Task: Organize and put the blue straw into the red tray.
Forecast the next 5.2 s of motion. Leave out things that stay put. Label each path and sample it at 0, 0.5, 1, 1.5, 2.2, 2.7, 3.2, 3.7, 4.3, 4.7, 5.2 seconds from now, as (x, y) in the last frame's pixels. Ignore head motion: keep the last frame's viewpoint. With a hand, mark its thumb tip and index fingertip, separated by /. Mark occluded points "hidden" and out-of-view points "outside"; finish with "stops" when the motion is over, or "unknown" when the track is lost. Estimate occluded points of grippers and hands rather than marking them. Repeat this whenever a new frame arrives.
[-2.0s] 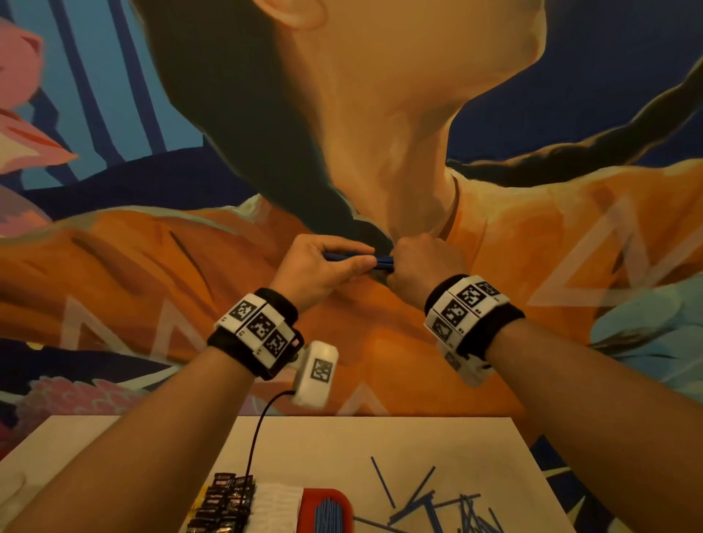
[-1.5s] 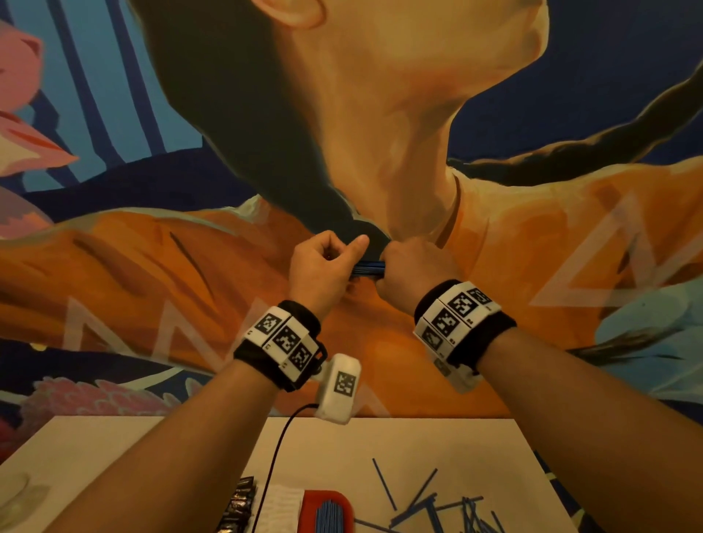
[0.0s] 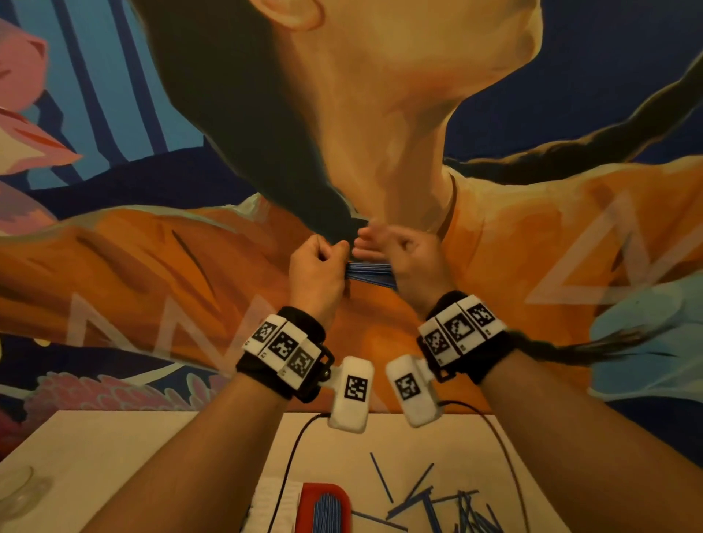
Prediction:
bundle of blue straws: (360, 271) (348, 282) (333, 360) outside outside outside outside outside outside stops
bundle of blue straws: (439, 510) (439, 510) (439, 510) (439, 510) (439, 510) (439, 510) (439, 510) (439, 510) (439, 510) (457, 521) (480, 532)
left hand: (342, 242)/(333, 261) (331, 252)/(320, 265) (338, 350)/(343, 347) outside outside outside outside outside outside (406, 510)/(390, 471) outside/(452, 530)
right hand: (368, 223)/(358, 232) (368, 300)/(373, 300) (352, 377)/(355, 354) outside outside outside outside outside outside outside outside

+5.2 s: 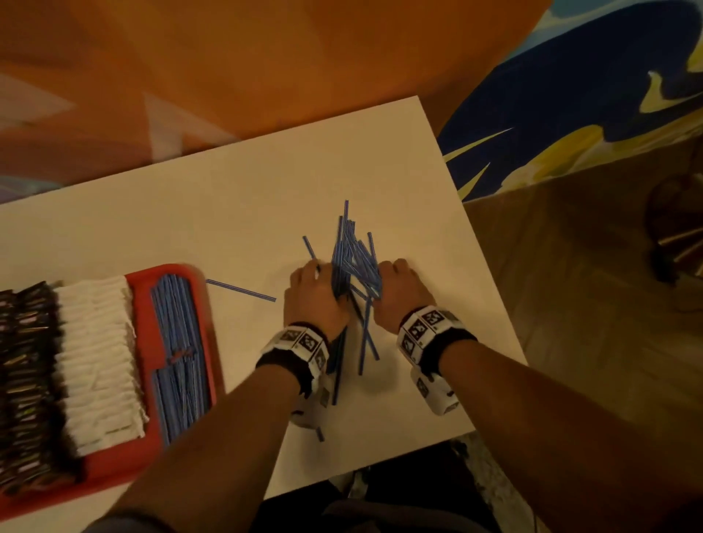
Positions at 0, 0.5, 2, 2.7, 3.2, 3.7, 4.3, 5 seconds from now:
bundle of blue straws: (349, 275) (342, 263) (290, 264) (257, 266) (295, 283) (306, 276) (316, 280) (265, 231)
bundle of blue straws: (354, 299) (351, 286) (337, 317) stops
left hand: (344, 295)/(329, 263) (364, 290)/(328, 268) (295, 272)/(300, 267) (261, 266)/(256, 255) (292, 265)/(308, 280) (296, 263)/(323, 271) (325, 260)/(321, 301) (284, 198)/(257, 241)
right hand: (374, 304)/(380, 270) (380, 293)/(379, 280) (363, 290)/(359, 285) (329, 317)/(333, 325) (317, 245)/(305, 268) (298, 258)/(294, 274) (280, 212)/(276, 232) (129, 154)/(188, 186)

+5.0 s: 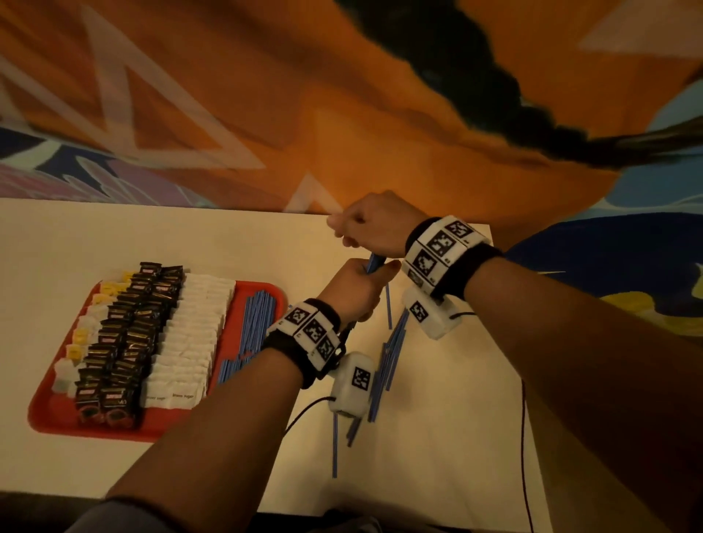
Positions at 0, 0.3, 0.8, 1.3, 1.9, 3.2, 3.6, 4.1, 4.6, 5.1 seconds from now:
bundle of blue straws: (365, 281) (304, 213) (191, 147) (167, 128) (183, 108) (185, 109) (221, 157) (303, 245) (247, 296) (235, 313)
left hand: (392, 264)/(370, 284) (332, 170)/(312, 204) (227, 105)/(213, 158) (231, 137)/(236, 134) (214, 131)/(202, 85) (173, 56)/(168, 92) (180, 96)/(176, 134) (258, 203)/(283, 243) (249, 294)/(259, 294) (238, 311)/(237, 319)
right hand: (328, 214)/(342, 239) (354, 120)/(347, 137) (251, 150)/(211, 209) (126, 47)/(168, 128) (238, 102)/(239, 129) (229, 146)/(237, 158) (269, 169)/(267, 168) (314, 263)/(311, 244) (263, 344)/(267, 283) (268, 341)/(279, 314)

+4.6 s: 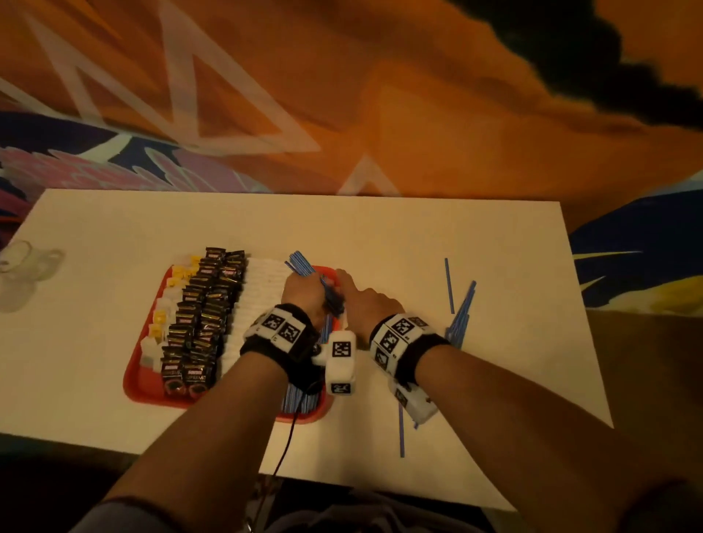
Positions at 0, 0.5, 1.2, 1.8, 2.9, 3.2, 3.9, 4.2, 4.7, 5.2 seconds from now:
bundle of blue straws: (316, 281) (298, 297) (298, 298) (304, 298) (307, 304) stops
bundle of blue straws: (458, 324) (458, 324) (458, 324) (458, 324) (449, 353) (449, 353) (445, 356) (444, 352) (442, 337) (439, 337)
left hand: (317, 279)/(327, 279) (300, 295)/(298, 302) (300, 302)/(298, 301) (306, 317)/(313, 304) (399, 409)/(414, 360) (407, 354)/(410, 341) (410, 355)/(409, 347) (416, 354)/(413, 341) (455, 368)/(429, 340) (435, 352)/(425, 342)
right hand: (335, 328)/(335, 268) (333, 324)/(341, 298) (317, 322)/(312, 295) (323, 319)/(322, 291) (444, 383)/(449, 337) (462, 362)/(464, 324) (450, 352)/(436, 325) (458, 365)/(465, 328) (477, 358)/(467, 347) (485, 361)/(472, 356)

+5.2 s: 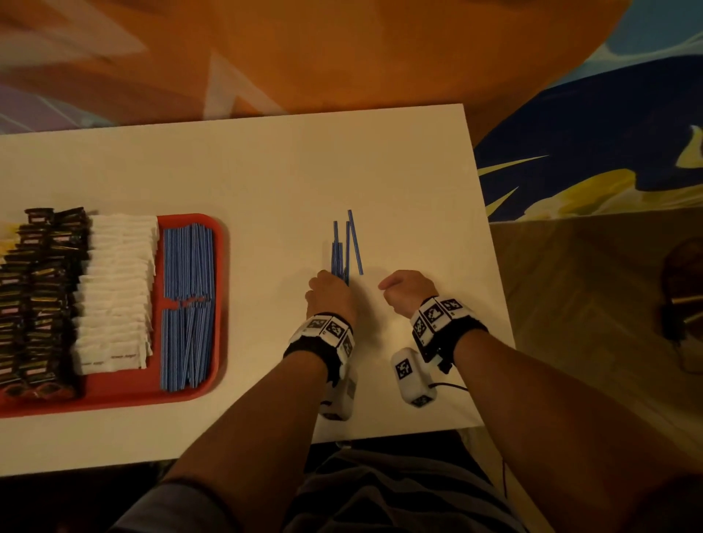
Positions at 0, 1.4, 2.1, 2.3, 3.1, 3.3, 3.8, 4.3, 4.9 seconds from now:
bundle of blue straws: (341, 275) (275, 294) (303, 277) (300, 261) (257, 240) (254, 255) (301, 257) (304, 260) (254, 223)
left hand: (337, 292)/(328, 283) (285, 287)/(285, 284) (304, 232)/(326, 248) (295, 235)/(313, 248) (244, 204)/(259, 224) (264, 214)/(261, 239) (325, 258)/(311, 264) (315, 253)/(307, 258) (259, 191)/(259, 209)
right hand: (389, 292)/(376, 289) (336, 274)/(338, 265) (306, 269)/(310, 259) (309, 265)/(304, 249) (337, 290)/(327, 281) (341, 282)/(339, 274) (364, 299)/(367, 298) (376, 293)/(373, 297) (323, 285)/(301, 279)

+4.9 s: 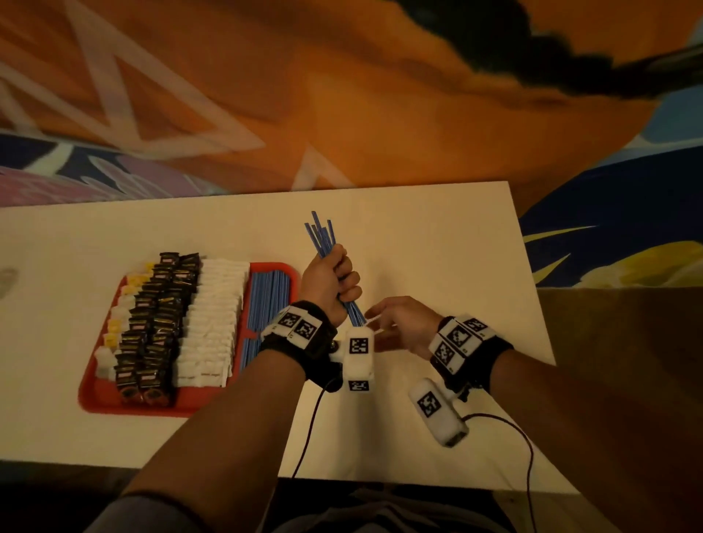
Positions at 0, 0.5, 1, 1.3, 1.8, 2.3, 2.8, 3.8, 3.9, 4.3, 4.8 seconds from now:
bundle of blue straws: (337, 271) (272, 235) (200, 214) (176, 193) (181, 177) (180, 143) (161, 149) (242, 279) (245, 289) (253, 296) (258, 300)
left hand: (339, 248)/(340, 261) (281, 192)/(285, 223) (236, 199)/(203, 227) (213, 199)/(200, 212) (183, 183)/(170, 158) (145, 139)/(159, 129) (163, 140)/(168, 139) (247, 279)/(251, 285) (250, 287)/(246, 292) (257, 294)/(247, 303) (251, 299)/(248, 295)
right hand: (383, 326)/(364, 320) (314, 292)/(301, 275) (231, 128)/(240, 121) (135, 153)/(175, 182) (186, 169)/(188, 184) (215, 148)/(223, 159) (118, 45)/(143, 97) (244, 320)/(254, 297) (243, 335)/(261, 311) (272, 330)/(281, 318) (270, 327)/(271, 295)

